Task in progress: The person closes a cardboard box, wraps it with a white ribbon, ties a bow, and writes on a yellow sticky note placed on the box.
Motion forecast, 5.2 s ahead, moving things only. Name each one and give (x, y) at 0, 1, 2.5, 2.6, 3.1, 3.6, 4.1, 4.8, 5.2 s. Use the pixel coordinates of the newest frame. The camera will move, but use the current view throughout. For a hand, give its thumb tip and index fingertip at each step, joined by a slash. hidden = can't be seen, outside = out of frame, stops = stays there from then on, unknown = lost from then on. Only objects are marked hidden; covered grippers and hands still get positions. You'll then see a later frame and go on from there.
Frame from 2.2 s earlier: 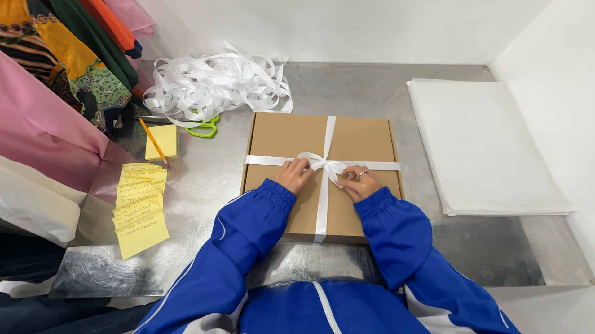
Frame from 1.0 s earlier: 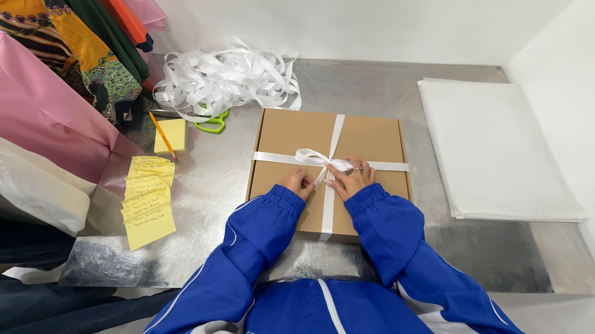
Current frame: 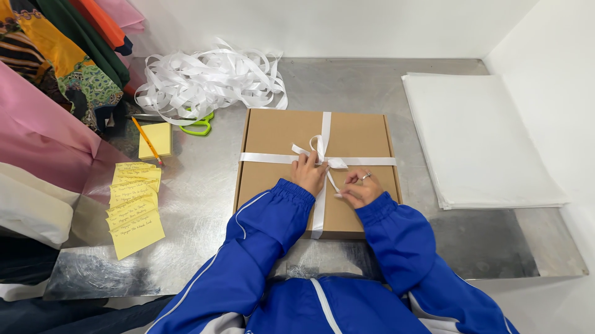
left hand: (327, 169)/(325, 166) (306, 165)/(302, 165) (301, 147)/(295, 151) (300, 148)/(292, 153) (290, 152)/(286, 155) (321, 177)/(313, 180) (244, 151)/(226, 152) (263, 159)/(245, 147) (235, 143)/(246, 148)
right hand: (338, 189)/(343, 193) (333, 161)/(334, 158) (344, 156)/(344, 154) (345, 155)/(344, 154) (343, 158)/(342, 154) (339, 176)/(342, 165) (386, 164)/(397, 161) (379, 167)/(394, 168) (385, 155)/(392, 158)

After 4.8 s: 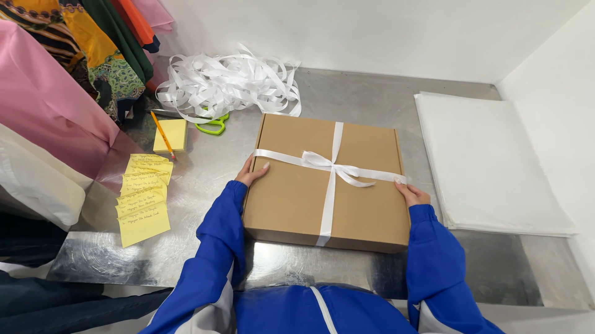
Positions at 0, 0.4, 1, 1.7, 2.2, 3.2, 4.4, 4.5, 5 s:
brown cardboard box: (328, 179) (329, 179) (330, 177) (329, 171) (328, 169) (321, 171) (321, 169) stops
white ribbon with bow: (333, 167) (333, 167) (333, 167) (333, 167) (333, 167) (323, 144) (322, 162) (327, 162) (327, 162)
left hand: (275, 162)/(259, 149) (250, 145)/(259, 150) (253, 139)/(254, 150) (259, 141)/(267, 156) (274, 148)/(254, 140) (319, 143)/(301, 139) (310, 157)/(302, 145) (289, 147)/(278, 136) (266, 142)/(249, 152)
right hand: (389, 180)/(403, 183) (396, 168)/(402, 172) (399, 163)/(396, 168) (407, 156)/(402, 162) (393, 170)/(387, 171) (388, 173)/(383, 173) (386, 178)/(380, 179) (383, 176)/(381, 176) (389, 172)/(386, 179)

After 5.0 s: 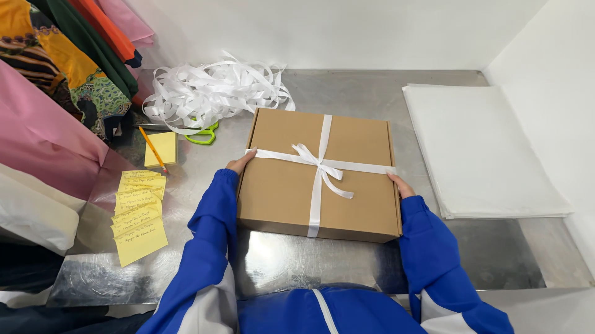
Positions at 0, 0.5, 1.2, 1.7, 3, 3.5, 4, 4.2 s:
orange pencil: (153, 149) (153, 149) (153, 149) (153, 149) (144, 140) (156, 143) (301, 172) (305, 178)
yellow sticky note pad: (161, 149) (161, 149) (161, 149) (161, 149) (158, 144) (176, 149) (305, 193) (312, 201)
left hand: (260, 151)/(243, 161) (262, 147)/(262, 163) (250, 153)/(237, 165) (255, 166)/(253, 173) (178, 146)/(154, 143) (199, 158)/(169, 148) (313, 212)/(304, 177) (317, 223)/(311, 185)
right hand: (387, 171)/(384, 178) (399, 162)/(392, 170) (407, 163)/(407, 163) (326, 153)/(325, 146) (309, 118)/(308, 114) (289, 155)/(284, 148) (319, 180)/(298, 159) (324, 182)/(306, 172)

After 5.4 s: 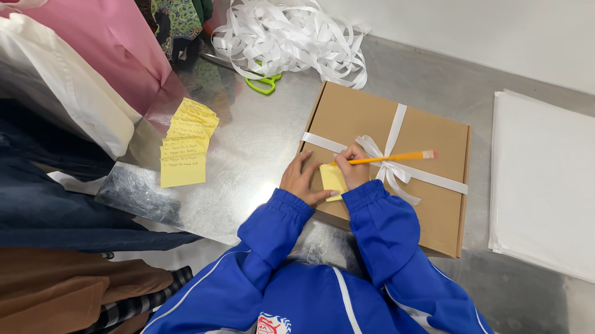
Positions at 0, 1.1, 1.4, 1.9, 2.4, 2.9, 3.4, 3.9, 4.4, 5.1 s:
orange pencil: (383, 159) (370, 152) (372, 153) (373, 153) (371, 155) (370, 155) (372, 154) (373, 155) (383, 153) (379, 157)

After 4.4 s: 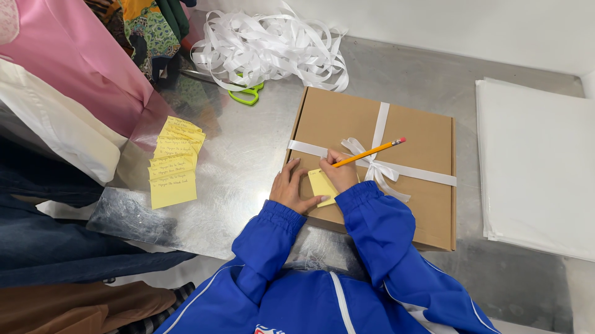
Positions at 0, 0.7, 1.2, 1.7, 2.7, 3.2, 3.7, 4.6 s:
orange pencil: (366, 154) (363, 158) (365, 155) (365, 156) (370, 156) (369, 157) (380, 155) (376, 153)
right hand: (322, 160)/(329, 167) (324, 162)/(331, 169) (324, 162)/(331, 169) (326, 161)/(333, 168) (328, 162)/(335, 169) (330, 160)/(336, 168) (337, 158)/(343, 166) (334, 159)/(341, 166)

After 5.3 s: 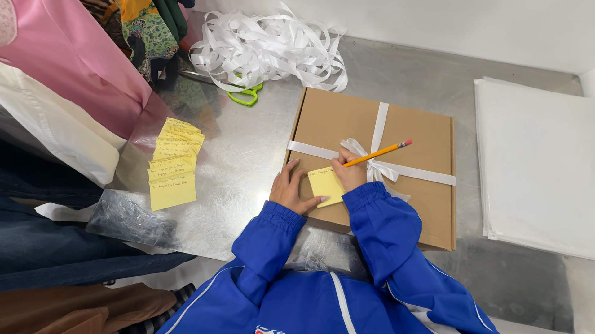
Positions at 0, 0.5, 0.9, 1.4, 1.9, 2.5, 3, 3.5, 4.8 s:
orange pencil: (375, 155) (384, 152) (381, 153) (388, 153) (389, 153) (386, 153) (386, 155) (391, 156) (381, 169)
right hand: (336, 160)/(342, 166) (339, 157)/(346, 164) (339, 158)/(345, 165) (344, 158)/(350, 164) (344, 157)/(350, 164) (345, 157)/(350, 164) (346, 158)/(351, 165) (348, 157)/(353, 164) (326, 160)/(334, 167)

